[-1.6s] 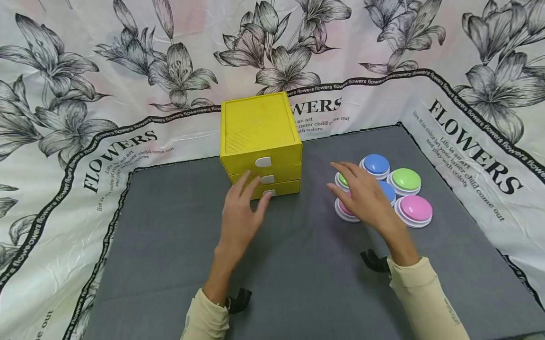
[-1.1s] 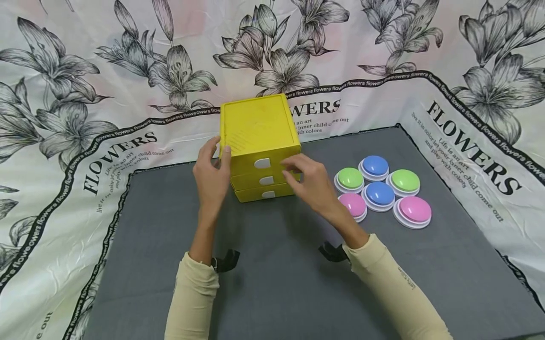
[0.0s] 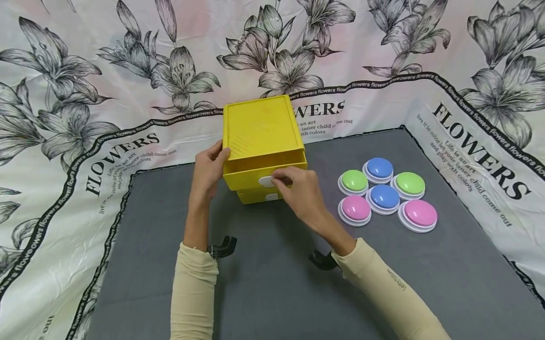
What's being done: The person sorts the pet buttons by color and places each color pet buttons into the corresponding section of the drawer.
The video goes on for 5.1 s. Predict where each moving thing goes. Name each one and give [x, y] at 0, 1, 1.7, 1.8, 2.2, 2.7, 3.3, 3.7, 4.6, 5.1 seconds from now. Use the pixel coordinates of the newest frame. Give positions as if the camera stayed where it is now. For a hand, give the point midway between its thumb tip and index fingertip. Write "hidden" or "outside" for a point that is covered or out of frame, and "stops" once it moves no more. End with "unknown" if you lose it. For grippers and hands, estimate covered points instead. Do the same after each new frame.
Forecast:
yellow drawer with white handle: [265, 176] [263, 195] stops
green pet button: [353, 182] hidden [348, 181] [348, 180] [347, 175] [334, 136] [250, 168] [240, 175] [243, 185] [248, 185]
right hand: [275, 178] [333, 162] [349, 180] [349, 180] [348, 174] [331, 135] [252, 169] [241, 178] [247, 187] [252, 173]

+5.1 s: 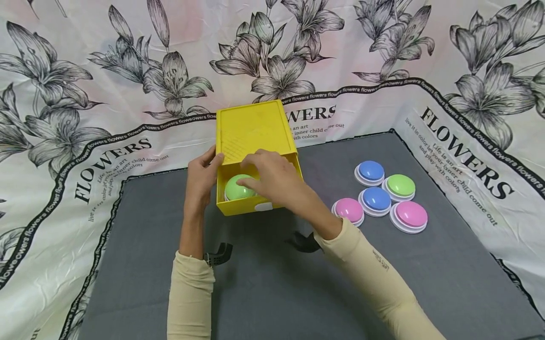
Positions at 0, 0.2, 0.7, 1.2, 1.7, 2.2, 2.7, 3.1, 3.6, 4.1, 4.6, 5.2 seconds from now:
green pet button: [399, 187] [399, 187] [399, 187] [399, 187] [395, 185] [398, 182] [390, 156] [349, 148] [276, 170] [271, 177] [268, 181] [274, 179]
right hand: [246, 177] [271, 157] [348, 148] [387, 169] [393, 183] [397, 180] [388, 154] [345, 145] [275, 173] [272, 181] [272, 183] [272, 167]

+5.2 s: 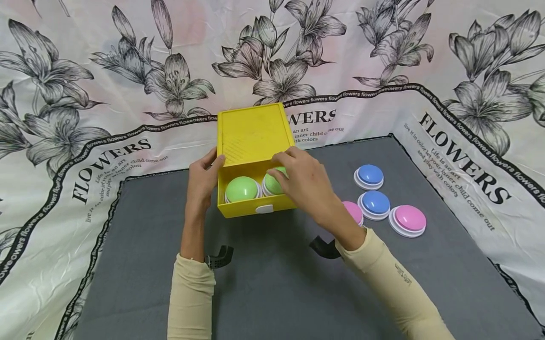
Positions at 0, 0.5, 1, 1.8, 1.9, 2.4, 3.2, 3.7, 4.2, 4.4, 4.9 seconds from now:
yellow drawer with white handle: [262, 202] [262, 202] [260, 184] [259, 171] stops
yellow drawer with white handle: hidden hidden [256, 198] [261, 190] [261, 191] [263, 201] [262, 211] [259, 216] stops
green pet button: [243, 191] [243, 191] [242, 174] hidden hidden hidden hidden hidden hidden hidden hidden
green pet button: [274, 182] [274, 182] [277, 168] hidden hidden hidden hidden hidden hidden hidden hidden
pink pet button: [353, 212] [353, 212] [353, 212] [353, 212] [353, 212] [353, 212] [353, 212] [353, 212] [342, 216] stops
right hand: [274, 170] [273, 209] [269, 186] [271, 187] [268, 189] [271, 201] [273, 223] [316, 185] [340, 210] [341, 217] [342, 212]

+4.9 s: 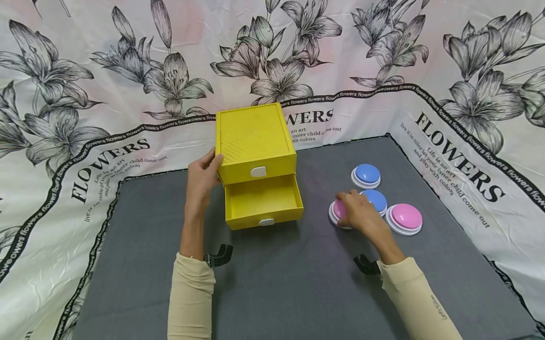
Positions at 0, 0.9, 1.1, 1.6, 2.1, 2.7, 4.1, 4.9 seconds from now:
pink pet button: [341, 212] [288, 189] [265, 192] [238, 197] [238, 205] [245, 204] stops
pink pet button: [405, 218] [405, 218] [405, 218] [405, 218] [405, 218] [405, 218] [323, 181] [271, 195]
right hand: [340, 210] [290, 191] [267, 193] [240, 199] [242, 206] [326, 184] [322, 179] [272, 198]

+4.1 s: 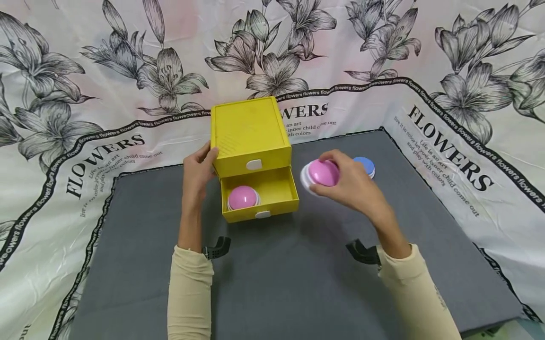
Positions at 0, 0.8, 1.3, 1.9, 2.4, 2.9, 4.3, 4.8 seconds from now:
yellow drawer with white handle: [261, 207] [261, 207] [261, 207] [259, 205] [255, 187] [253, 180] [258, 181] [258, 181]
yellow drawer with white handle: hidden hidden hidden hidden hidden [253, 195] [261, 205] [264, 209]
pink pet button: [243, 198] [243, 198] [243, 198] [243, 198] [241, 181] hidden hidden hidden
pink pet button: [321, 176] [269, 190] [269, 192] [277, 192] [274, 174] hidden hidden hidden
right hand: [319, 174] [270, 194] [271, 190] [266, 211] [263, 190] [262, 180] [274, 218] [274, 232]

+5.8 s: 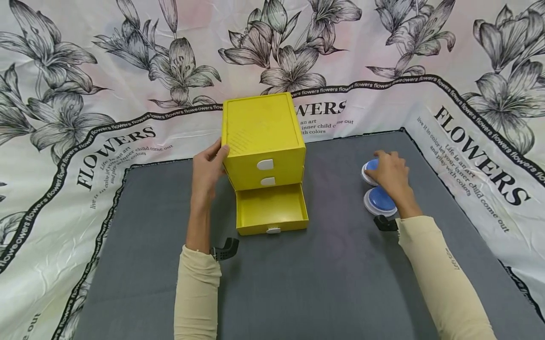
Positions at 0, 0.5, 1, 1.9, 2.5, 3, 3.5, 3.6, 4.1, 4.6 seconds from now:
blue pet button: [372, 169] [371, 170] [371, 166] [285, 199] [255, 207] [249, 213] [255, 212] stops
right hand: [372, 163] [372, 168] [371, 163] [285, 199] [257, 208] [252, 212] [265, 203] [277, 197] [357, 181] [375, 193]

